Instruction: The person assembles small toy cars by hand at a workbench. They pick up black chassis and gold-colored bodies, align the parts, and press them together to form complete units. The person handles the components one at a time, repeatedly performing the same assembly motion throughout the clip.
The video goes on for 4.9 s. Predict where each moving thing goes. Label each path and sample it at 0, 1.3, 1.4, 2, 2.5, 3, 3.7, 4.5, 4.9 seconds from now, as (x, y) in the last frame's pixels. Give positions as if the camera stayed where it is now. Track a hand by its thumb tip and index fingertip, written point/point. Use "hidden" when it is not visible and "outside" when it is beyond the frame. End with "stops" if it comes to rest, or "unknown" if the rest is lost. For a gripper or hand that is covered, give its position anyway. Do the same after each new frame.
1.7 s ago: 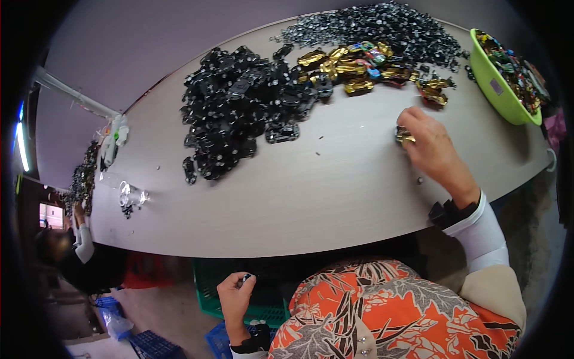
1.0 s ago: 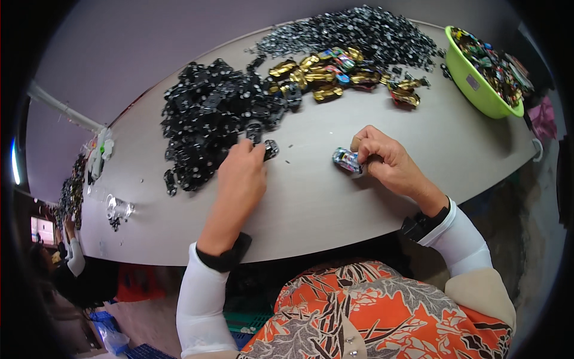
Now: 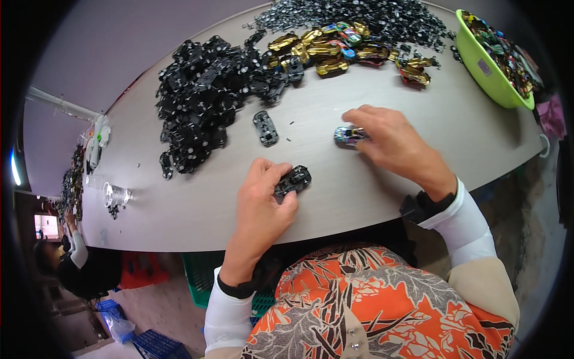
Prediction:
gold car body with blue and silver print: (351, 136) (349, 173) (350, 175) (329, 188) (325, 199) (328, 204) (328, 210) (331, 215) (317, 202)
black toy car chassis: (292, 182) (299, 185) (296, 187) (312, 194) (321, 199) (324, 205) (320, 218) (324, 221) (318, 209)
small metal hand tool: hidden hidden hidden (346, 197) (342, 205) (344, 210) (352, 215) (345, 214) hidden
left hand: (288, 192)/(291, 170) (308, 195)/(300, 162) (303, 198)/(298, 164) (325, 214)/(313, 172) (323, 211)/(318, 178) (325, 211)/(330, 183) (335, 228)/(332, 209) (334, 229)/(336, 219) (321, 210)/(313, 187)
right hand: (363, 137)/(351, 122) (347, 187)/(348, 154) (351, 187)/(353, 152) (335, 206)/(333, 182) (334, 212)/(325, 193) (336, 215)/(332, 200) (356, 219)/(357, 217) (349, 213)/(343, 209) (346, 217)/(343, 211)

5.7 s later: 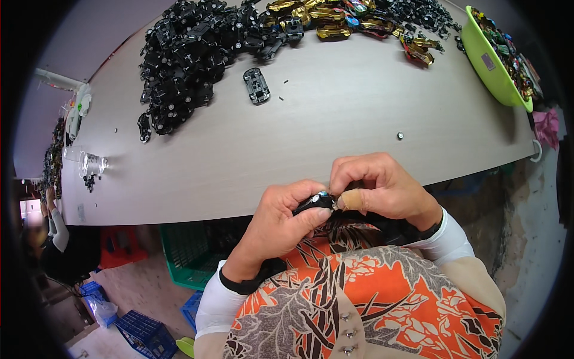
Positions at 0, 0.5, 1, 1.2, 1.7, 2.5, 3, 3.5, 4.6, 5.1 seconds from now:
gold car body with blue and silver print: (320, 197) (313, 207) (218, 252) hidden hidden hidden hidden hidden hidden hidden
black toy car chassis: (314, 205) (309, 212) (214, 256) hidden hidden hidden hidden hidden hidden hidden
black toy car chassis: (257, 86) (257, 86) (257, 86) (257, 86) (271, 76) (299, 145) (290, 160) (300, 168) (316, 179) (306, 191)
gold car body with yellow top: (333, 32) (333, 32) (333, 32) (323, 35) (348, 99) (303, 133) (323, 152) (315, 157) (322, 174) (318, 184)
small metal hand tool: hidden hidden (335, 83) (337, 43) (335, 68) (328, 135) (343, 146) (338, 162) (339, 184) (343, 190)
left hand: (331, 210)/(333, 200) (319, 218)/(321, 208) (224, 257)/(223, 248) (216, 244)/(214, 234) (268, 93)/(256, 74) (294, 139)/(298, 130) (284, 165)/(283, 131) (300, 178)/(293, 139) (313, 193)/(316, 158) (323, 201)/(325, 184)
right hand: (341, 205)/(339, 201) (326, 209)/(328, 204) (343, 89)/(336, 82) (352, 44)/(349, 42) (357, 96)/(356, 91) (327, 150)/(331, 141) (327, 160)/(332, 142) (323, 174)/(330, 161) (326, 189)/(323, 173) (347, 191)/(347, 185)

